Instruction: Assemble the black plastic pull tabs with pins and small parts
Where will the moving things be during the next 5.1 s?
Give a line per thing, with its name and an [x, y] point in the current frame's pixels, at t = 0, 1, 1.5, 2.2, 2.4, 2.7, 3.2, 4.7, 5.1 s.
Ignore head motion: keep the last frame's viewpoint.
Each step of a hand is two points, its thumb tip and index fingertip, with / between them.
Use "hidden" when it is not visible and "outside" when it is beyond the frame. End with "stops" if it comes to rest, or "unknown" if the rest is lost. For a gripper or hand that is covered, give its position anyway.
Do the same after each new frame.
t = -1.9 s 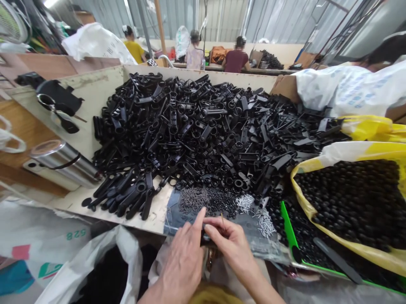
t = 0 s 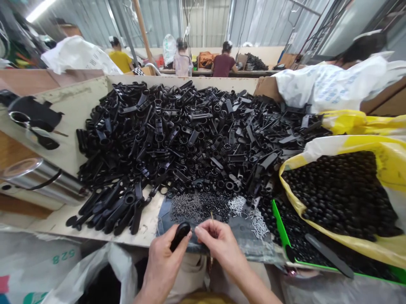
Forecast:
black plastic pull tab with ring end: [180, 236] [173, 237] [177, 234] [175, 232] [175, 231] [175, 229] [175, 228] [187, 243] [183, 239]
thin metal pick tool: [212, 219] [207, 223] [200, 226] [206, 215] [208, 216] [204, 237] [204, 229] [231, 228] [213, 225]
left hand: [190, 232]/[189, 237] [184, 233]/[183, 246] [186, 228]/[187, 235] [187, 225]/[188, 228] [186, 225]/[186, 233] [187, 224]/[182, 243] [189, 223]/[185, 237] [203, 241]/[200, 253] [199, 234]/[197, 248]
right hand: [195, 227]/[196, 239] [187, 230]/[190, 235] [190, 229]/[189, 235] [188, 222]/[191, 231] [188, 226]/[191, 233] [193, 232]/[189, 239] [192, 227]/[190, 231] [222, 226]/[218, 230] [214, 225]/[212, 229]

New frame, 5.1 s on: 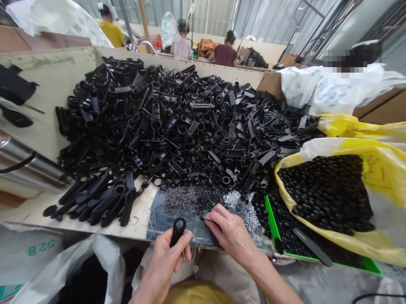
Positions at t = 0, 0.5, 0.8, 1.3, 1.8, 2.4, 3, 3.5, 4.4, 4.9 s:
black plastic pull tab with ring end: [177, 232] [174, 235] [176, 234] [177, 234] [179, 237] [186, 240] [188, 235] stops
thin metal pick tool: [207, 219] [207, 218] [213, 218] [211, 220] [212, 242] [208, 242] [207, 242] hidden hidden hidden
left hand: [195, 228]/[191, 241] [190, 229]/[191, 241] [191, 229]/[191, 239] [190, 226]/[191, 234] [196, 228]/[193, 243] [195, 250]/[198, 236] [188, 250]/[188, 229] [191, 246]/[195, 238] [188, 237]/[189, 226] [189, 235]/[190, 230]
right hand: [208, 219]/[206, 223] [211, 219]/[210, 227] [198, 225]/[198, 231] [195, 224]/[195, 231] [199, 238]/[195, 237] [197, 240]/[194, 238] [192, 237]/[192, 244] [196, 242]/[189, 245] [204, 245]/[195, 249] [208, 248]/[194, 238]

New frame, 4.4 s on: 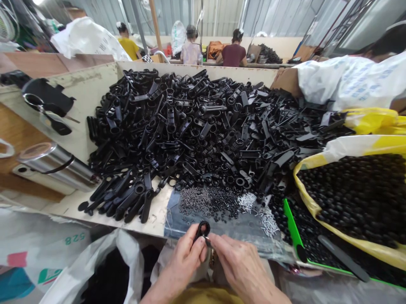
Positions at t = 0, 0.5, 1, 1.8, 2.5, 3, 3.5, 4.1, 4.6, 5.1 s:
black plastic pull tab with ring end: [200, 234] [201, 233] [200, 231] [206, 232] [200, 223] [201, 220] [206, 226] [205, 231] [191, 224] hidden
thin metal pick tool: hidden hidden hidden [252, 203] [224, 222] [227, 221] [227, 227] [219, 233] [209, 202] [201, 179]
left hand: [204, 236]/[204, 226] [204, 234]/[205, 230] [206, 233]/[205, 226] [216, 226]/[217, 218] [195, 217]/[202, 202] [201, 228]/[199, 217] [204, 226]/[205, 217] [202, 241]/[200, 225] [187, 220]/[193, 218] [148, 190]/[147, 178]
right hand: [219, 246]/[211, 249] [224, 249]/[209, 238] [211, 243]/[202, 233] [263, 204]/[258, 207] [210, 224]/[207, 219] [206, 220]/[208, 227] [208, 221]/[210, 213] [202, 237]/[205, 237] [204, 235]/[202, 217] [192, 175]/[192, 170]

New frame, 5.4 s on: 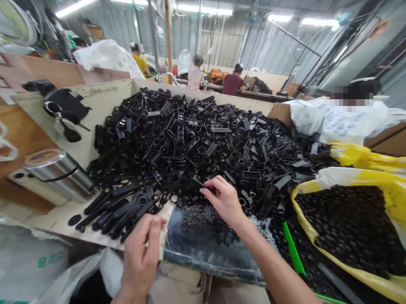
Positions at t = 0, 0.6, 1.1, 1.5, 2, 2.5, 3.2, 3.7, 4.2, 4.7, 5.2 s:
black plastic pull tab with ring end: hidden [189, 244] [188, 253] [203, 270] [208, 281] [213, 277] [213, 272] [208, 273] [203, 274] [201, 279] [199, 245]
thin metal pick tool: [204, 187] [215, 204] [237, 211] hidden hidden hidden hidden hidden [227, 261] [227, 264] [254, 254]
small black plastic ring insert: hidden hidden [226, 219] [229, 244] [217, 264] [218, 266] [217, 263] [212, 263] [207, 262] [206, 267] [204, 238]
left hand: [162, 218]/[169, 221] [195, 219]/[202, 223] [190, 220]/[200, 233] [212, 238]/[217, 243] [213, 275]/[224, 262] [222, 302]/[229, 269] [224, 265]/[224, 258] [208, 294]/[218, 266] [215, 279]/[204, 259] [214, 284]/[206, 262] [201, 245]/[201, 247]
right hand: [202, 191]/[202, 192] [209, 206]/[206, 205] [230, 212]/[229, 222] [233, 243]/[232, 247] [229, 264]/[216, 257] [230, 265]/[221, 266] [227, 264]/[221, 266] [216, 272]/[214, 264] [213, 258]/[204, 254] [211, 270]/[204, 259] [236, 244]/[231, 245]

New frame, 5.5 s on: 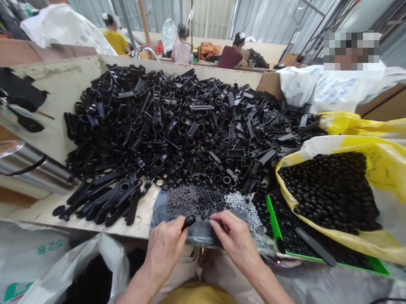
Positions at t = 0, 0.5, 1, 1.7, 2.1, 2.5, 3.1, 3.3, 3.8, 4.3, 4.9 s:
black plastic pull tab with ring end: [188, 223] [187, 225] [173, 223] [174, 229] [179, 231] [185, 239] [191, 234] [190, 234] [185, 234] stops
thin metal pick tool: [223, 225] [204, 216] [217, 219] [215, 231] [215, 238] [217, 240] [211, 239] [210, 239] hidden hidden hidden
small black plastic ring insert: [191, 220] [190, 223] [176, 214] [176, 221] [181, 222] [189, 226] [193, 223] [194, 223] [190, 227] stops
left hand: [181, 226]/[187, 228] [177, 227]/[185, 226] [189, 221]/[188, 225] [191, 225]/[189, 231] [194, 228]/[191, 235] [198, 236]/[196, 239] [197, 244]/[196, 227] [196, 243]/[192, 224] [193, 236]/[195, 236] [189, 237]/[191, 230] [186, 234]/[190, 229]
right hand: [214, 219]/[209, 223] [209, 215]/[206, 222] [197, 219]/[196, 223] [196, 230]/[194, 233] [199, 233]/[196, 235] [205, 235]/[202, 237] [199, 234]/[196, 233] [199, 233]/[196, 233] [198, 246]/[189, 238] [207, 247]/[195, 243] [205, 246]/[195, 240]

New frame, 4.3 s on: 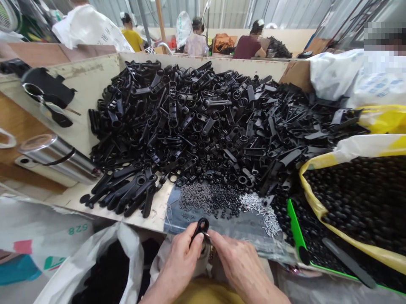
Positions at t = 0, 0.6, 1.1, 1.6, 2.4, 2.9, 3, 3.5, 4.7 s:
black plastic pull tab with ring end: [199, 231] [197, 231] [187, 224] [196, 225] [187, 219] [192, 221] [193, 218] [197, 217] [158, 209]
small black plastic ring insert: [203, 225] [200, 224] [192, 218] [198, 209] [186, 207] [189, 208] [190, 207] [195, 206] hidden
left hand: [203, 234]/[204, 228] [199, 231]/[203, 226] [195, 226]/[191, 218] [207, 219]/[205, 213] [198, 215]/[193, 203] [196, 215]/[200, 208] [196, 215]/[200, 208] [204, 217]/[206, 210] [156, 213]/[158, 219]
right hand: [220, 246]/[208, 240] [218, 245]/[208, 238] [222, 243]/[223, 242] [253, 172]/[248, 174] [209, 237]/[201, 224] [208, 240]/[200, 229] [209, 240]/[200, 229] [207, 244]/[199, 230] [192, 214]/[190, 203]

